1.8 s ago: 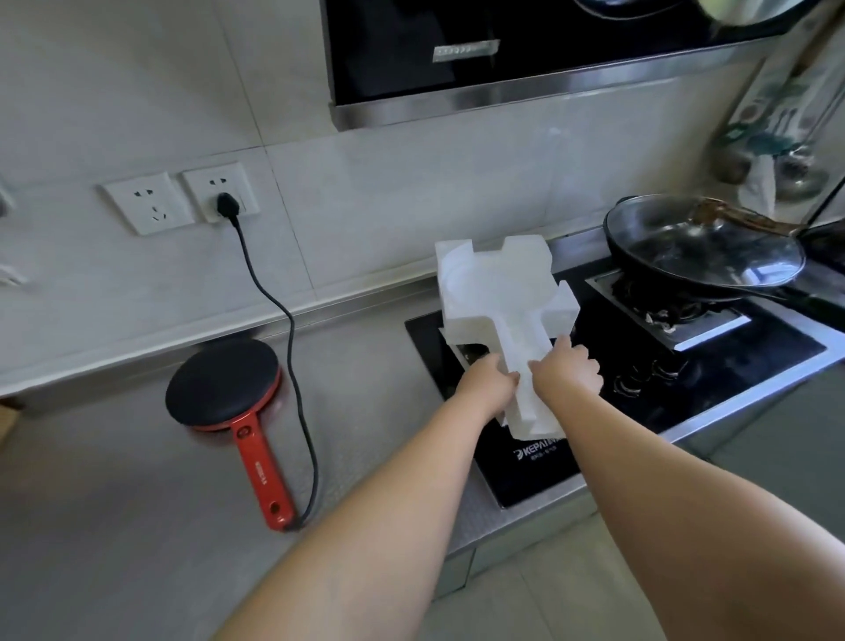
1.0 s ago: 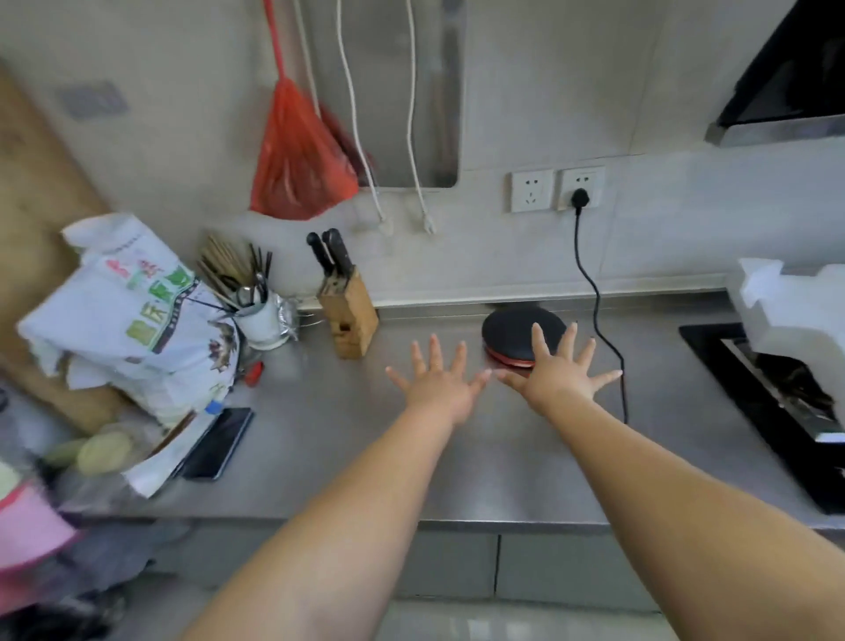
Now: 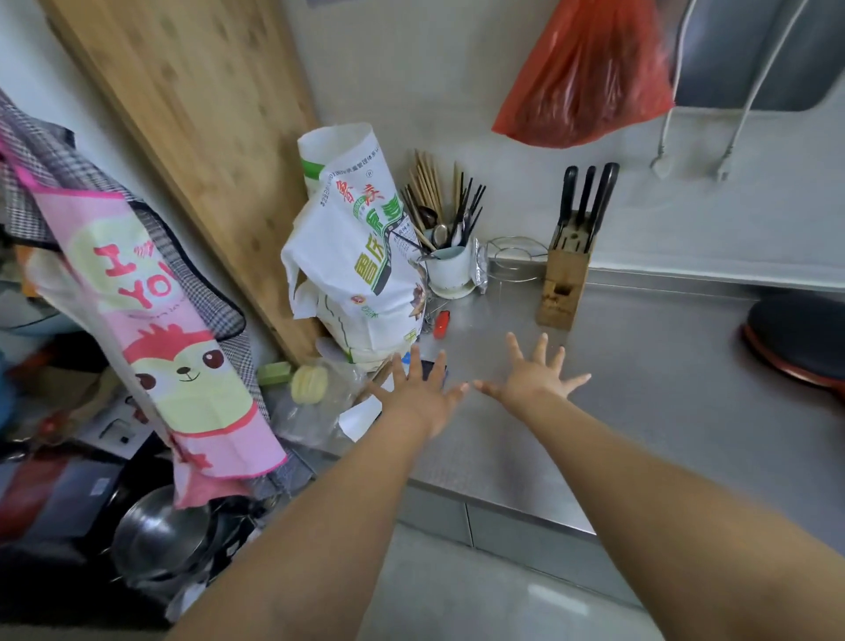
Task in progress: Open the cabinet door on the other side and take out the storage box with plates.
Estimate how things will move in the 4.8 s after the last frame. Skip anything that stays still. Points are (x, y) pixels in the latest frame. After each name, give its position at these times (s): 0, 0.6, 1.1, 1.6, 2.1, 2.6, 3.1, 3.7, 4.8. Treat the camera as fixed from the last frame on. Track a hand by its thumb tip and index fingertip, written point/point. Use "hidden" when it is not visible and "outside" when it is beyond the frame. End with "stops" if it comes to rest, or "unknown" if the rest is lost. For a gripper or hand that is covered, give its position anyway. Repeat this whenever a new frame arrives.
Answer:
gray-green cabinet door: (548, 552) (548, 552) (548, 552) (599, 551) (611, 580) outside outside outside outside
left hand: (457, 386)/(439, 350) (432, 499)/(422, 438) (427, 576)/(420, 519) (436, 512)/(420, 486) (445, 590)/(469, 553) outside outside outside/(538, 633) unknown
right hand: (473, 381)/(513, 330) (444, 493)/(500, 458) (451, 533)/(481, 526) (473, 527)/(494, 488) (487, 559)/(476, 574) outside outside outside (564, 556)/(575, 554)

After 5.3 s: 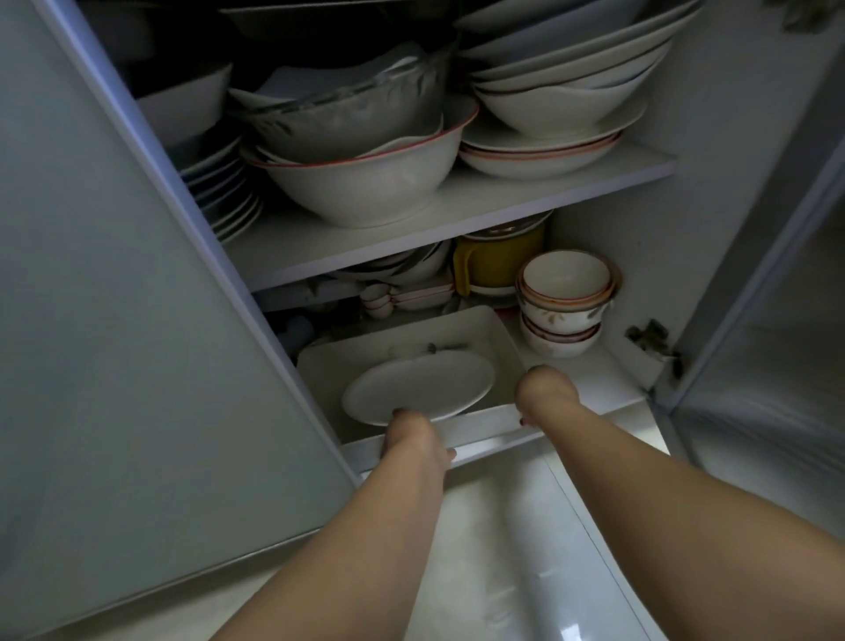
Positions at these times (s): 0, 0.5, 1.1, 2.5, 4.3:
gray-green cabinet door: (779, 357) (779, 357) (779, 357) (779, 357) (577, 291)
white rectangular storage box: (412, 379) (438, 409) (517, 430) hidden hidden
white round plate: (419, 386) (438, 413) (512, 435) hidden hidden
small metal whisk: (429, 349) (472, 378) (572, 400) hidden hidden
right hand: (524, 395)/(530, 391) (534, 496)/(549, 478) outside/(705, 616) unknown

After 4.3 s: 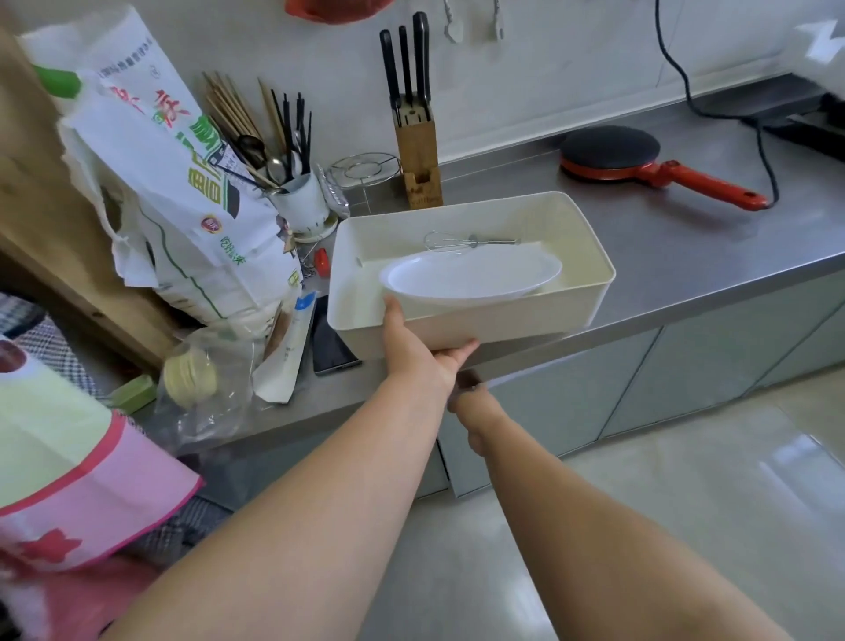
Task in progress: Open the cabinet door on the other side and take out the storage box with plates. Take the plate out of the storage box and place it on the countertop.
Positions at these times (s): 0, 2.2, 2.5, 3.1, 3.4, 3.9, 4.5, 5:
gray-green cabinet door: (548, 403) (523, 446) stops
white rectangular storage box: (465, 275) (436, 236) (427, 229) stops
white round plate: (470, 274) (446, 231) (436, 224) (433, 242) (429, 250) (426, 244) (443, 174) (571, 149)
small metal whisk: (470, 241) (452, 202) (440, 193) (425, 212) (423, 220) (421, 229) (458, 147) (587, 119)
left hand: (400, 290)/(422, 308) (414, 267)/(404, 272) (379, 242)/(353, 261) (386, 229)/(371, 250) (375, 233)/(364, 254) (367, 237)/(360, 251) (377, 172)/(366, 199) (512, 137)/(492, 159)
right hand: (452, 403)/(470, 385) (519, 227)/(520, 239) (504, 213)/(526, 220) (450, 208)/(446, 205) (448, 210)/(437, 214) (443, 208)/(439, 208) (465, 153)/(481, 158) (606, 127)/(614, 137)

